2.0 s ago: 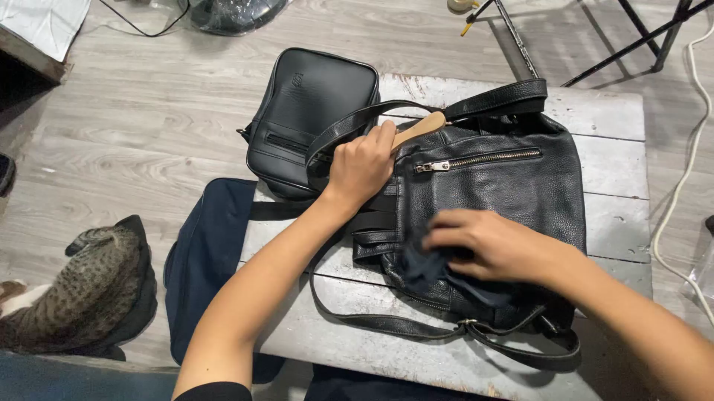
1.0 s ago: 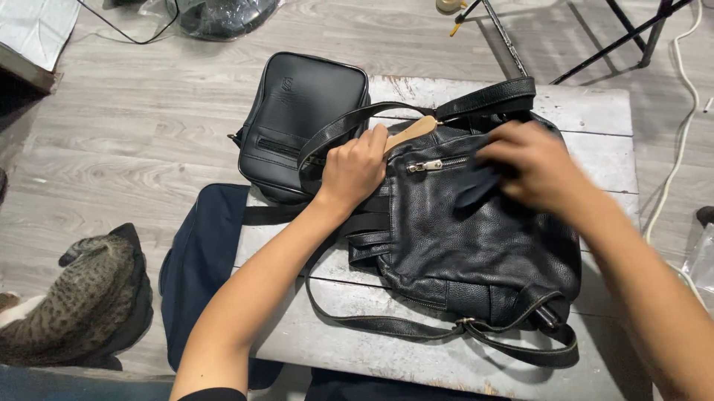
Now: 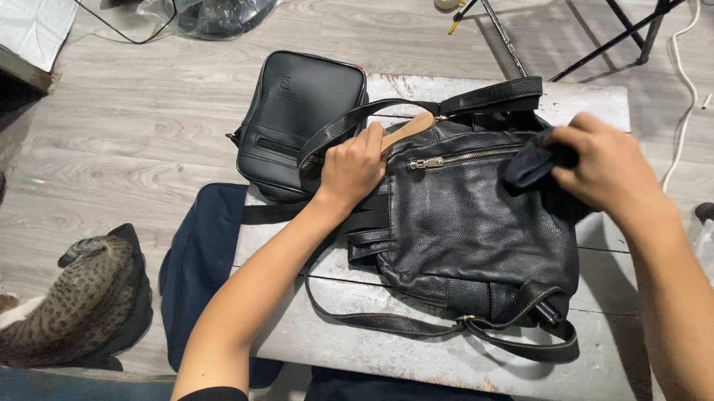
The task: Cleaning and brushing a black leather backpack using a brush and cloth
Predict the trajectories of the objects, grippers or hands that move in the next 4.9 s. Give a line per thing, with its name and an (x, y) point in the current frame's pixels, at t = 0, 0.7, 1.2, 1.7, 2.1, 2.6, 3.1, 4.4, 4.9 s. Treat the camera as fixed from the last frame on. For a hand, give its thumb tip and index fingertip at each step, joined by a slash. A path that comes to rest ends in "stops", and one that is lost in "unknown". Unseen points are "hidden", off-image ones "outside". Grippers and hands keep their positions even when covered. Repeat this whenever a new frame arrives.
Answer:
dark navy cloth: (538, 169) (466, 219) (422, 217) (531, 199) (499, 262) (441, 277) (483, 162) (572, 267) (595, 143)
left hand: (371, 149)/(373, 143) (384, 146)/(378, 136) (384, 149)/(378, 139) (375, 146)/(376, 144) (372, 150)/(377, 144) (378, 148)/(378, 141) (378, 146)/(378, 138) (366, 149)/(372, 145) (386, 147)/(374, 143)
right hand: (558, 169)/(549, 140) (479, 222)/(470, 202) (448, 220)/(427, 200) (543, 204)/(537, 169) (509, 259)/(489, 244) (470, 278)/(441, 258) (504, 160)/(489, 125) (582, 247)/(551, 238) (591, 186)/(577, 136)

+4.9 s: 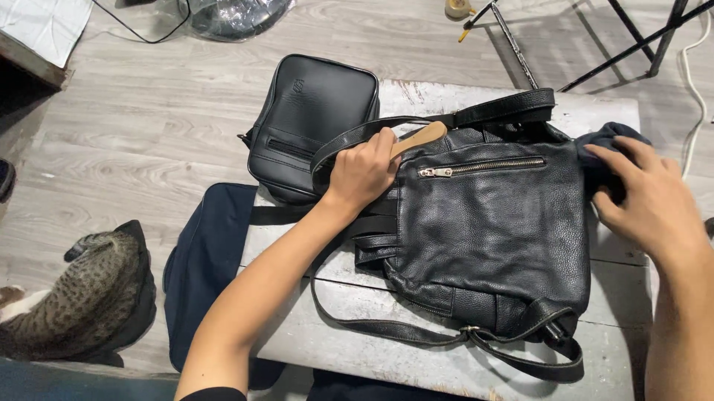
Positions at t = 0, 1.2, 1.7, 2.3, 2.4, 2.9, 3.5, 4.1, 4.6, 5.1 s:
wooden-handled brush: (414, 139) (443, 197) (477, 215) (513, 170) (510, 170) (506, 172) (474, 178) (558, 164) (465, 178) (497, 175)
left hand: (397, 153)/(385, 148) (408, 159)/(408, 146) (413, 161)/(405, 151) (434, 191)/(464, 167) (437, 192)/(456, 169) (431, 186)/(422, 178) (420, 172)/(424, 168) (416, 167)/(424, 162) stops
right hand: (601, 196)/(588, 147) (459, 225)/(453, 205) (493, 236)/(478, 202) (516, 193)/(520, 154) (512, 194)/(517, 155) (511, 197)/(515, 158) (494, 201)/(485, 166) (563, 188)/(571, 153) (483, 204)/(477, 168) (503, 204)/(513, 169)

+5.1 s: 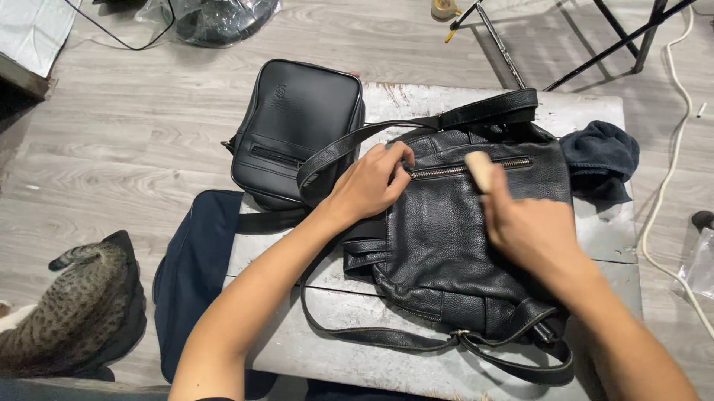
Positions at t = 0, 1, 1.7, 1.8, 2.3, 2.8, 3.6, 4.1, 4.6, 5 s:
dark navy cloth: (599, 159) (599, 159) (617, 137) (600, 129) (434, 183) (472, 179) (547, 174) (558, 170) (436, 192) (452, 185)
wooden-handled brush: (483, 176) (434, 258) stops
left hand: (402, 172)/(410, 164) (430, 261)/(420, 238) (405, 182)/(397, 172) (405, 186)/(396, 172) (403, 188)/(393, 174) (402, 186)/(393, 176) (398, 173)/(396, 177) (426, 179)/(427, 163) (389, 166)/(403, 143) (383, 172)/(400, 150)
right hand: (489, 205)/(499, 170) (502, 190)/(510, 167) (621, 138)/(647, 114) (597, 134)/(628, 107) (444, 200)/(437, 172) (475, 187)/(474, 162) (557, 151)/(562, 142) (567, 152)/(566, 141) (430, 195)/(424, 176) (464, 189)/(461, 173)

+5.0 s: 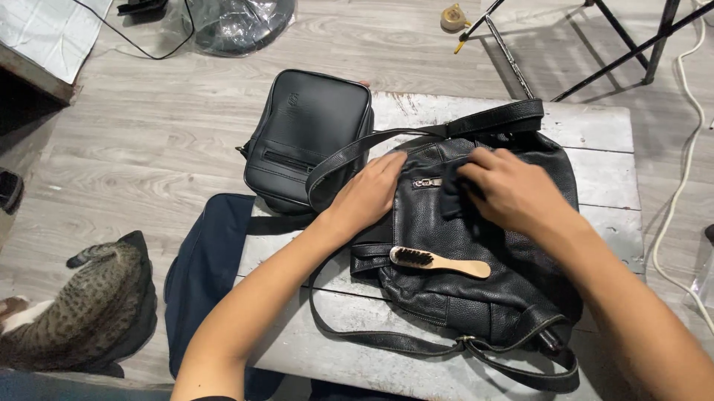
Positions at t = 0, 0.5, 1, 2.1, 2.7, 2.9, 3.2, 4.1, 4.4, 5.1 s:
dark navy cloth: (460, 192) (604, 160) (605, 175) stops
wooden-handled brush: (440, 263) (440, 263) (440, 263) (478, 186) (586, 155) (534, 216) (528, 254) (516, 218) (528, 218) (493, 203)
left hand: (392, 178)/(409, 157) (408, 189)/(424, 168) (409, 182)/(407, 153) (358, 136)/(358, 118) (370, 149)/(362, 140) (411, 251)/(419, 228) (441, 269)/(448, 239) (420, 233)/(442, 201) (414, 240)/(409, 206) (422, 213)/(420, 216)
right hand: (471, 196)/(468, 180) (620, 146)/(630, 140) (475, 271)/(467, 242) (490, 211)/(490, 185) (545, 162)/(579, 134) (489, 215)/(535, 194) (487, 244)/(512, 248) (501, 248)/(484, 210) (516, 263)/(565, 249) (508, 217)/(499, 197)

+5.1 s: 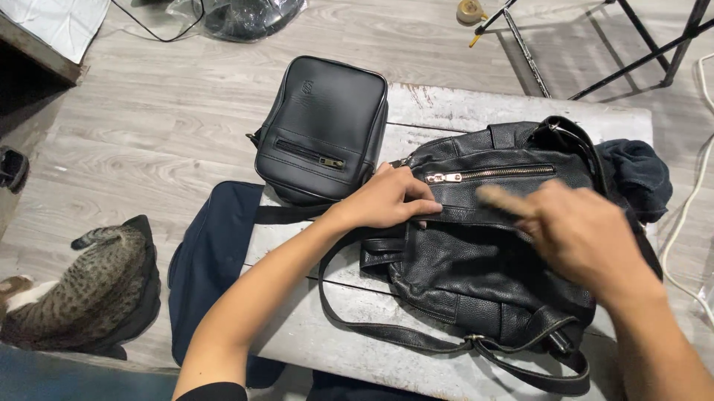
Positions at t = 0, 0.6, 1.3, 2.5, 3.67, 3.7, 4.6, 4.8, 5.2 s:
wooden-handled brush: (510, 204) (438, 209) (448, 206) (496, 182) (456, 212) (463, 203) (513, 204) (502, 205) (488, 208)
left hand: (437, 211)/(434, 214) (432, 184)/(440, 202) (430, 183)/(426, 207) (409, 210)/(455, 184) (433, 206)/(457, 174) (433, 206)/(457, 173) (458, 214)/(438, 219) (453, 224)/(460, 219) (448, 197)/(476, 186)
right hand: (525, 218)/(517, 198) (461, 219)/(444, 197) (472, 219)/(457, 197) (516, 203)/(511, 185) (485, 214)/(495, 227) (486, 212)/(496, 227) (497, 230)/(515, 222) (494, 228)/(503, 217) (498, 229)/(516, 226)

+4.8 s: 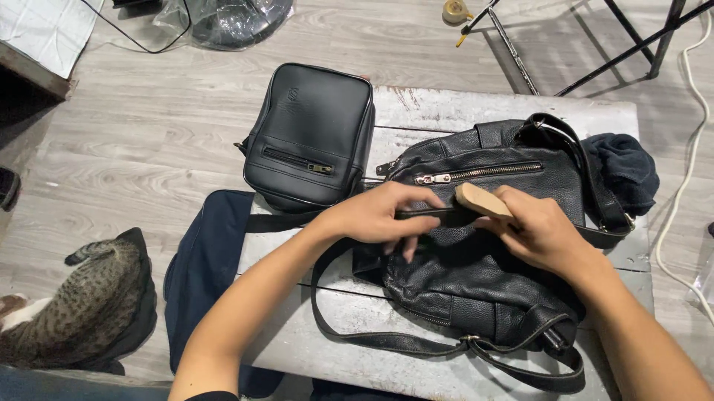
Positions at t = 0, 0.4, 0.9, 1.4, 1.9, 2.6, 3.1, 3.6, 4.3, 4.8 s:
wooden-handled brush: (489, 204) (474, 207) (471, 187) (450, 213) (485, 176) (509, 180) (490, 203) (458, 213) (475, 188) (483, 184)
left hand: (438, 226)/(446, 220) (434, 199)/(461, 186) (424, 200)/(449, 169) (430, 209)/(460, 171) (416, 211)/(447, 164) (405, 199)/(443, 180) (454, 235)/(456, 220) (429, 202)/(447, 187) (427, 198)/(450, 166) (415, 200)/(449, 169)
right hand: (482, 227)/(490, 216) (484, 228)/(502, 224) (484, 207)/(501, 214) (468, 225)/(480, 233) (495, 199)/(513, 209) (485, 233)/(506, 203) (488, 227)/(512, 222) (473, 225)/(494, 237) (490, 208)/(508, 224) (501, 203)/(519, 218)

